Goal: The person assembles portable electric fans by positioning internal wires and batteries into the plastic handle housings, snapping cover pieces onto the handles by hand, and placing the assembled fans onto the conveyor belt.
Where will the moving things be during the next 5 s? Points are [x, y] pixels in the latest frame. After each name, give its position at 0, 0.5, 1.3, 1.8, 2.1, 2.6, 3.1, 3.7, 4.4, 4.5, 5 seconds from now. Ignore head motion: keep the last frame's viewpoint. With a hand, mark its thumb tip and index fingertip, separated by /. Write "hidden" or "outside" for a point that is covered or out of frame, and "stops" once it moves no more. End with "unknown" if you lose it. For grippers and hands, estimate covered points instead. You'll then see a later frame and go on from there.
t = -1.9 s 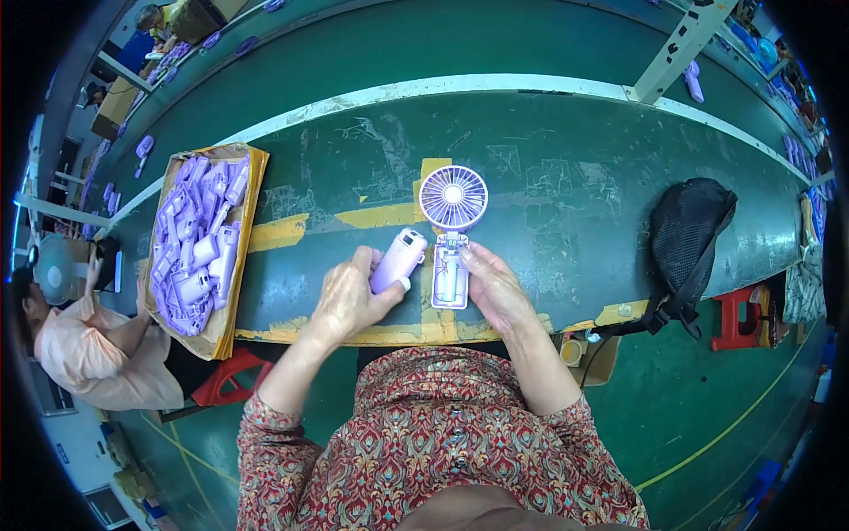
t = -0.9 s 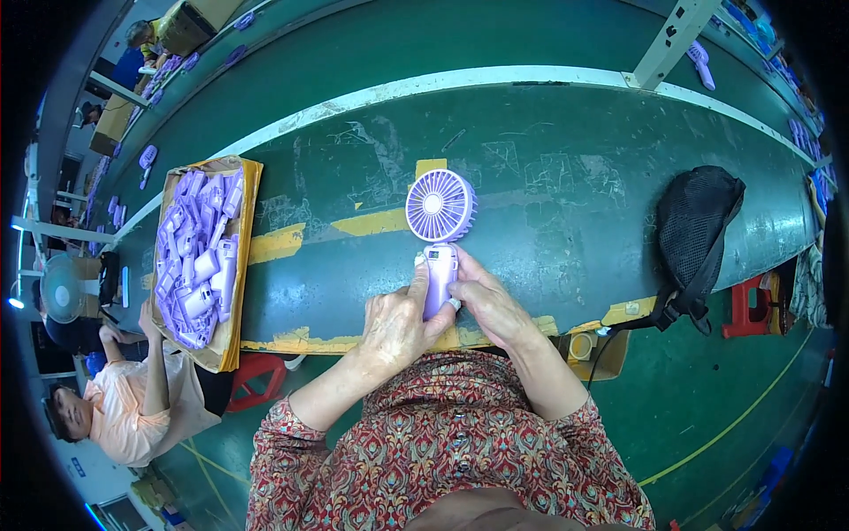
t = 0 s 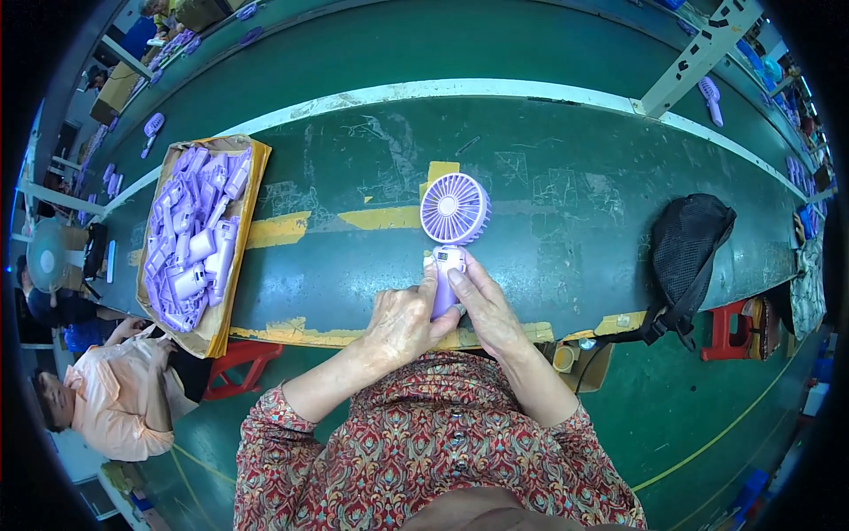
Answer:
purple handheld fan: [452, 239] [464, 243] [455, 247] [438, 7] [444, 23] outside stops
purple handle cover: [448, 279] [448, 286] [431, 291] [421, 24] [442, 38] [599, 3] stops
left hand: [450, 314]/[423, 264] [458, 291]/[449, 291] [462, 279]/[456, 263] [382, 90]/[369, 75] [388, 74]/[385, 63] [461, 118]/[464, 122] [439, 172]/[452, 164] [448, 174]/[462, 169] stops
right hand: [451, 275]/[447, 248] [469, 264]/[457, 238] [476, 227]/[462, 209] [478, 181]/[471, 176] [466, 180]/[460, 178] [468, 175]/[459, 180] [451, 156]/[434, 167] [466, 159]/[445, 172] stops

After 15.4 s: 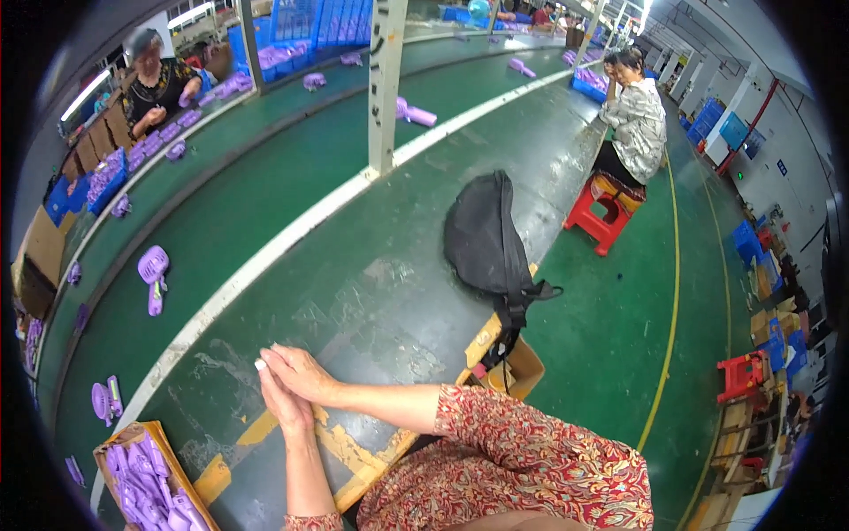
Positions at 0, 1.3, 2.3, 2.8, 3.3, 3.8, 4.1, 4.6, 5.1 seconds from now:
purple handheld fan: [105, 400] [105, 400] [105, 400] [105, 400] [105, 400] [105, 400] [105, 400] [126, 335] [128, 430]
left hand: [265, 363]/[280, 355] [261, 362]/[274, 353] [268, 364]/[282, 357] [267, 364]/[281, 357] [265, 362]/[282, 351] [249, 345]/[254, 337] [134, 336]/[120, 357] [152, 332]/[153, 341] [183, 352]/[175, 333]
right hand: [268, 356]/[267, 357] [264, 356]/[267, 361] [264, 357]/[267, 359] [265, 355]/[269, 359] [272, 355]/[276, 358] [267, 358]/[276, 369] [261, 372]/[279, 385] [266, 370]/[280, 377] [260, 378]/[266, 321]

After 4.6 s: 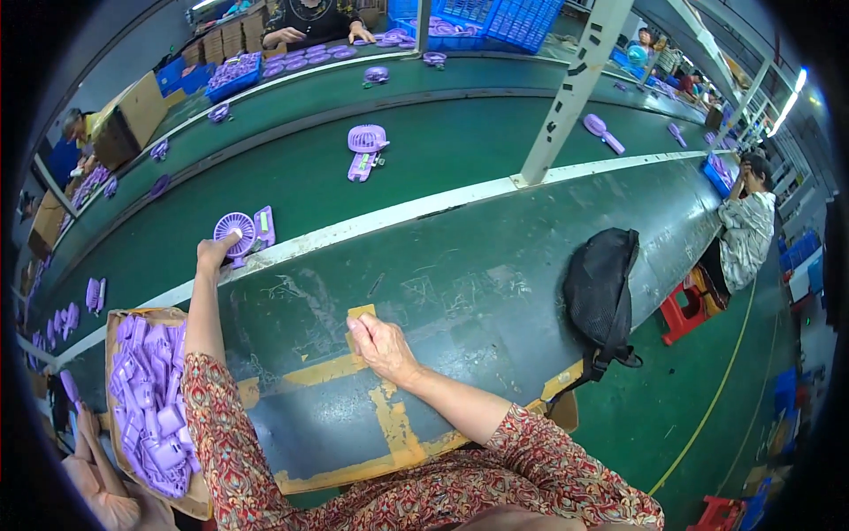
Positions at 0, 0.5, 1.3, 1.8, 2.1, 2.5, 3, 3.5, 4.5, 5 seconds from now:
purple handheld fan: [243, 232] [407, 370] [322, 406] [375, 425] [372, 422] [365, 407] [372, 423] [375, 416] [427, 419] [430, 427]
left hand: [238, 233]/[233, 241] [285, 272]/[280, 249] [292, 348]/[305, 325] [345, 409]/[353, 376] [341, 393]/[348, 372] unknown
right hand: [354, 323]/[363, 335] [348, 329]/[381, 278] [387, 395]/[375, 393] [399, 421]/[389, 417] [399, 430]/[387, 418] [425, 412]/[410, 404] [398, 440]/[388, 430] [396, 433]/[386, 427] [390, 387]/[385, 393] [383, 390]/[373, 394]

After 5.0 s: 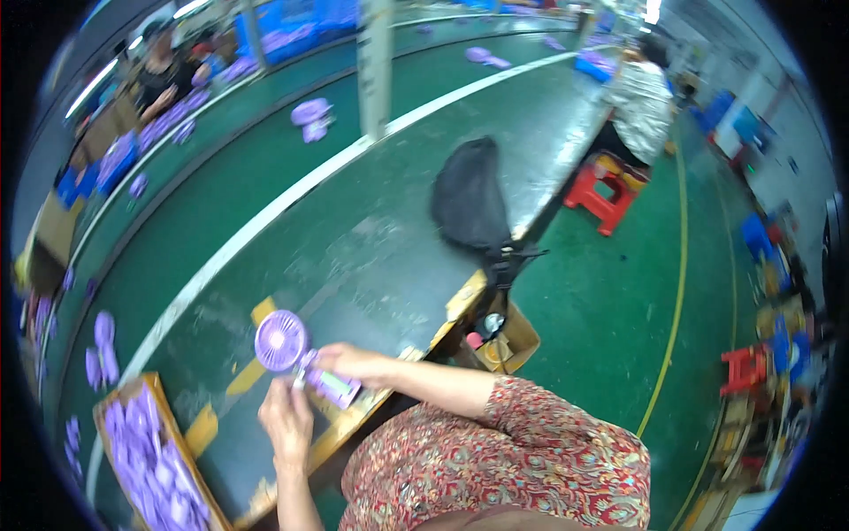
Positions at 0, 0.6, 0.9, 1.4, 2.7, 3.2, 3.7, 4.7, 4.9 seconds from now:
purple handheld fan: [300, 356] [308, 351] [308, 351] [307, 353] [309, 351] [312, 343] [310, 343] stops
left hand: [294, 389]/[294, 387] [311, 376]/[309, 379] [315, 375]/[312, 376] [315, 379]/[310, 372] [317, 379]/[296, 345] [224, 431]/[211, 417] [165, 432]/[160, 430] [276, 403]/[250, 390] [279, 414]/[253, 406]
right hand: [309, 361]/[305, 370] [322, 345]/[317, 362] [323, 347]/[318, 364] [325, 351]/[319, 365] [328, 355]/[320, 364] [327, 349]/[320, 355] [324, 345]/[319, 355] [323, 354]/[314, 361] [322, 355]/[313, 363]

